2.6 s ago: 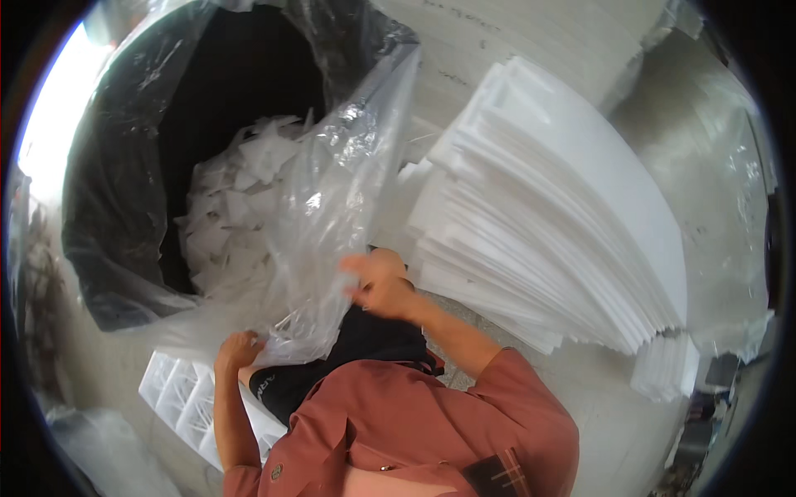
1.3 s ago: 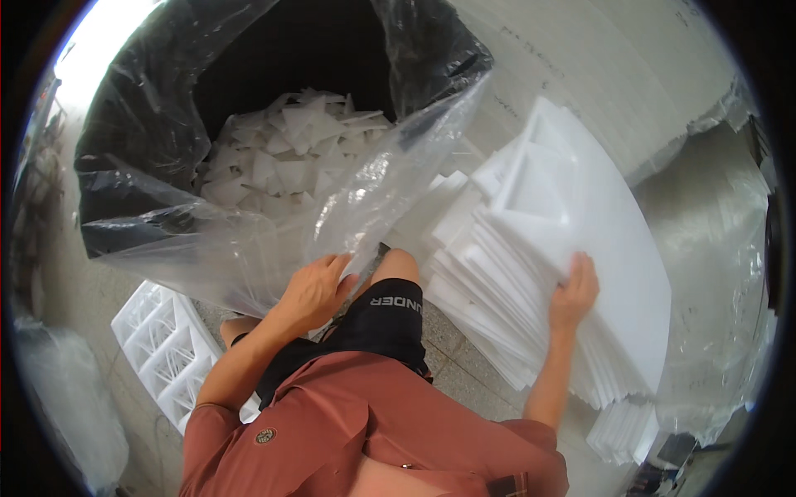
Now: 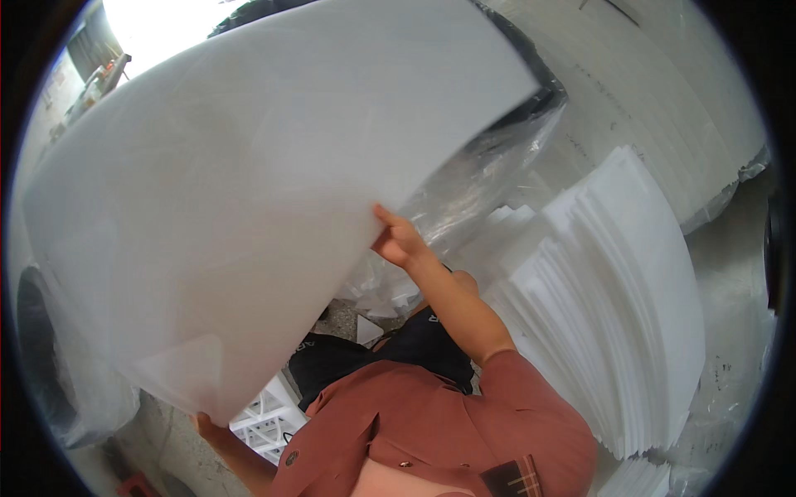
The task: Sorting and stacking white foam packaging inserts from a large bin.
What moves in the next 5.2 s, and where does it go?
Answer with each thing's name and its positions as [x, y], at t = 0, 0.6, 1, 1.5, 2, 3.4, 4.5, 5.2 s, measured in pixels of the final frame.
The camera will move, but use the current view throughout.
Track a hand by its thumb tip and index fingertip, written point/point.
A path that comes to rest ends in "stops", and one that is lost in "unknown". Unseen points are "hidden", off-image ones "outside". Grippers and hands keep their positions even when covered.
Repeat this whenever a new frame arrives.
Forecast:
white die-cut foam sheets: [261, 186] [271, 238] [288, 233] [294, 230] [283, 236] [295, 236] [311, 257] [265, 278]
triangular white foam offcut: hidden hidden [287, 316] [281, 318] [363, 223] hidden hidden hidden
left hand: [196, 406]/[187, 380] [248, 362]/[247, 355] [299, 345]/[284, 322] [251, 316]/[239, 301] [211, 298]/[210, 288] [225, 277]/[196, 269] [178, 237]/[179, 218] [150, 332]/[120, 322]
right hand: [375, 205]/[358, 202] [356, 228]/[371, 215] [309, 370]/[284, 282] [298, 326]/[278, 301] [365, 239]/[361, 227] [250, 300]/[242, 279] [297, 172]/[293, 159] [336, 293]/[346, 296]

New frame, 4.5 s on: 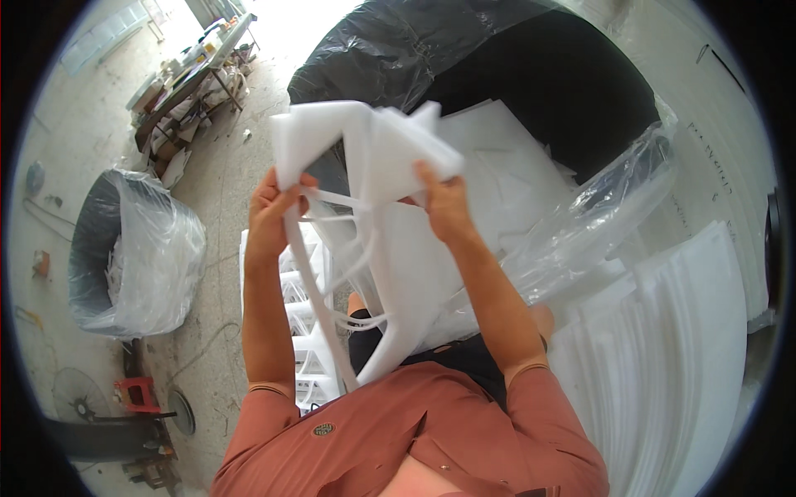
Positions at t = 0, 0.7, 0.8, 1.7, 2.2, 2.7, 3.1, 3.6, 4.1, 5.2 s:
white die-cut foam sheets: [417, 242] [363, 248] [365, 245] [397, 228] [399, 226] [385, 224] [384, 231] [379, 246] [355, 211] [393, 250]
bunch of white foam triangles: hidden hidden hidden [388, 295] [431, 295] [460, 282] [478, 222] [434, 230] hidden hidden
bunch of white foam triangles: hidden hidden hidden hidden hidden hidden hidden hidden [333, 236] [404, 155]
left hand: [293, 183]/[298, 167] [230, 260]/[202, 241] [273, 286]/[261, 266] [360, 281]/[365, 276] [365, 267]/[367, 272] [348, 273]/[344, 270] [344, 285]/[342, 268] [316, 293]/[321, 287] [342, 320]/[352, 278] [305, 189]/[314, 186]
right hand: [426, 159]/[423, 147] [420, 287]/[428, 292] [419, 291]/[434, 293] [375, 322]/[415, 267] [420, 308]/[425, 279] [476, 275]/[467, 263] [467, 245]/[477, 224] [442, 243]/[446, 226] [341, 270]/[347, 214] [385, 200]/[411, 158]

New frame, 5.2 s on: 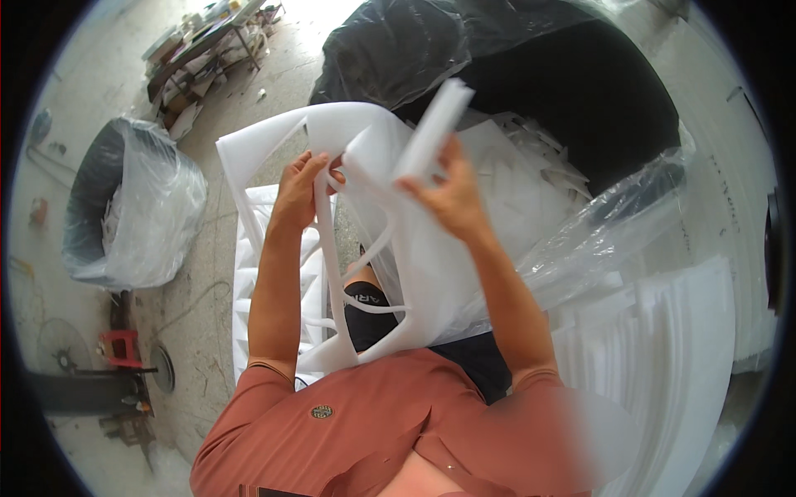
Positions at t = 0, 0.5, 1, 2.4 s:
white die-cut foam sheets: [404, 230] [387, 215] [357, 252] [358, 219]
bunch of white foam triangles: [432, 134] [497, 133] hidden hidden
left hand: [322, 155]/[331, 153] [220, 180]/[236, 170] [293, 251]/[265, 228] [339, 253]/[344, 255]
right hand: [405, 177]/[437, 138] [512, 151]/[499, 148] [428, 282]/[449, 278] [515, 236]/[517, 232]

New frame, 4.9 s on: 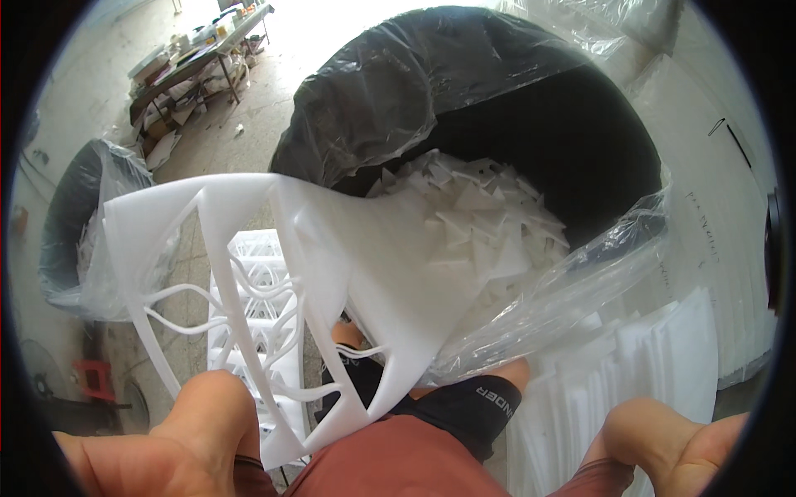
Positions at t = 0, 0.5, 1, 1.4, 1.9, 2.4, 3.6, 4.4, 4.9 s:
white die-cut foam sheets: [330, 267] [330, 267] [330, 267] [319, 275] [320, 242] [332, 249] [336, 272] [361, 278] [366, 281]
bunch of white foam triangles: hidden hidden hidden hidden [363, 262] [460, 261] hidden hidden hidden

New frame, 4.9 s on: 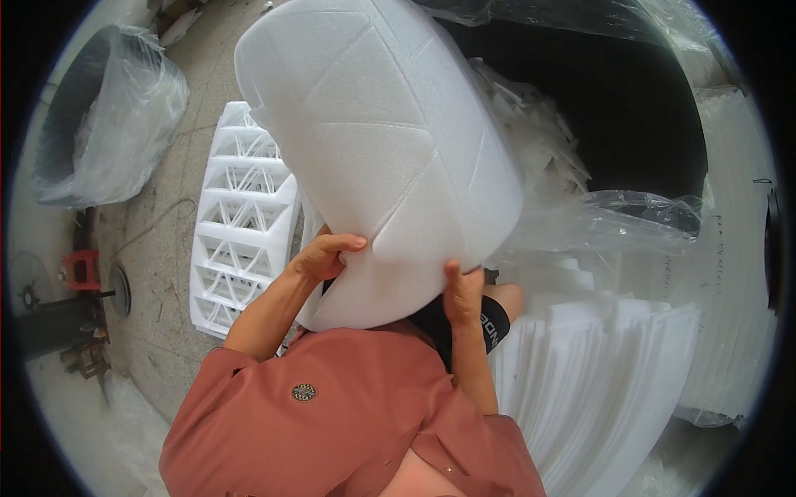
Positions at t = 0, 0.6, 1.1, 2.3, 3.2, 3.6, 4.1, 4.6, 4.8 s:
white die-cut foam sheets: [379, 162] [366, 154] [345, 133] [339, 127] [367, 145] [360, 169] [351, 152] [360, 146] [351, 150]
bunch of white foam triangles: [423, 227] [435, 216] [380, 162] [442, 144] [567, 116] hidden hidden hidden hidden
left hand: [363, 241]/[376, 213] [366, 247]/[382, 225] [342, 213]/[347, 176] [347, 171]/[361, 153] [272, 149]/[294, 125] [218, 145]/[249, 147] [361, 239]/[348, 220] [363, 221]/[365, 207] [364, 219]/[370, 216]
right hand: [450, 262]/[470, 238] [422, 230]/[442, 202] [367, 237]/[409, 158] [455, 149]/[453, 145] [556, 140]/[549, 133] [425, 223]/[412, 225] [421, 238]/[421, 226] [375, 266]/[409, 206] [371, 249]/[402, 200]

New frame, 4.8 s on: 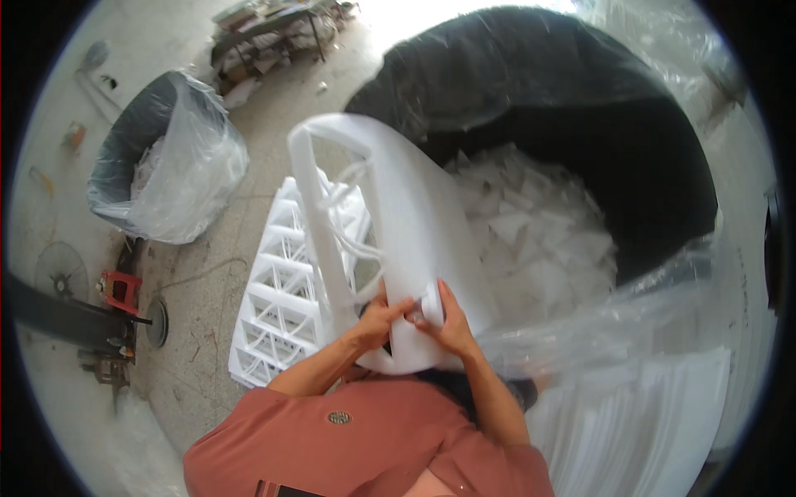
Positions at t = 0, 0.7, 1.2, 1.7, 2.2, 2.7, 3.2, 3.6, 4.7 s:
white die-cut foam sheets: [398, 236] [393, 232] [400, 244] [404, 238] [414, 240] [422, 240] [421, 235] [429, 230] [407, 250]
triangular white foam offcut: [432, 304] [490, 272] [544, 233] hidden hidden hidden hidden hidden hidden
triangular white foam offcut: hidden [397, 264] [391, 273] [408, 276] [427, 288] [610, 188] hidden hidden hidden
triangular white foam offcut: hidden hidden hidden hidden hidden [440, 232] [458, 237] [511, 185] hidden
left hand: [408, 295]/[412, 294] [393, 305]/[383, 290] [385, 315]/[368, 293] [384, 332]/[382, 303] [391, 231]/[381, 216] [397, 218]/[393, 209] [416, 221]/[417, 224] [417, 218]/[423, 217] [317, 182]/[304, 181]
right hand: [412, 322]/[440, 281] [505, 259]/[506, 258] [510, 259]/[529, 221] [411, 299]/[418, 268] [438, 309]/[442, 282] [478, 261]/[519, 228] [460, 244]/[469, 239] [494, 223]/[522, 197] [480, 306]/[474, 305]

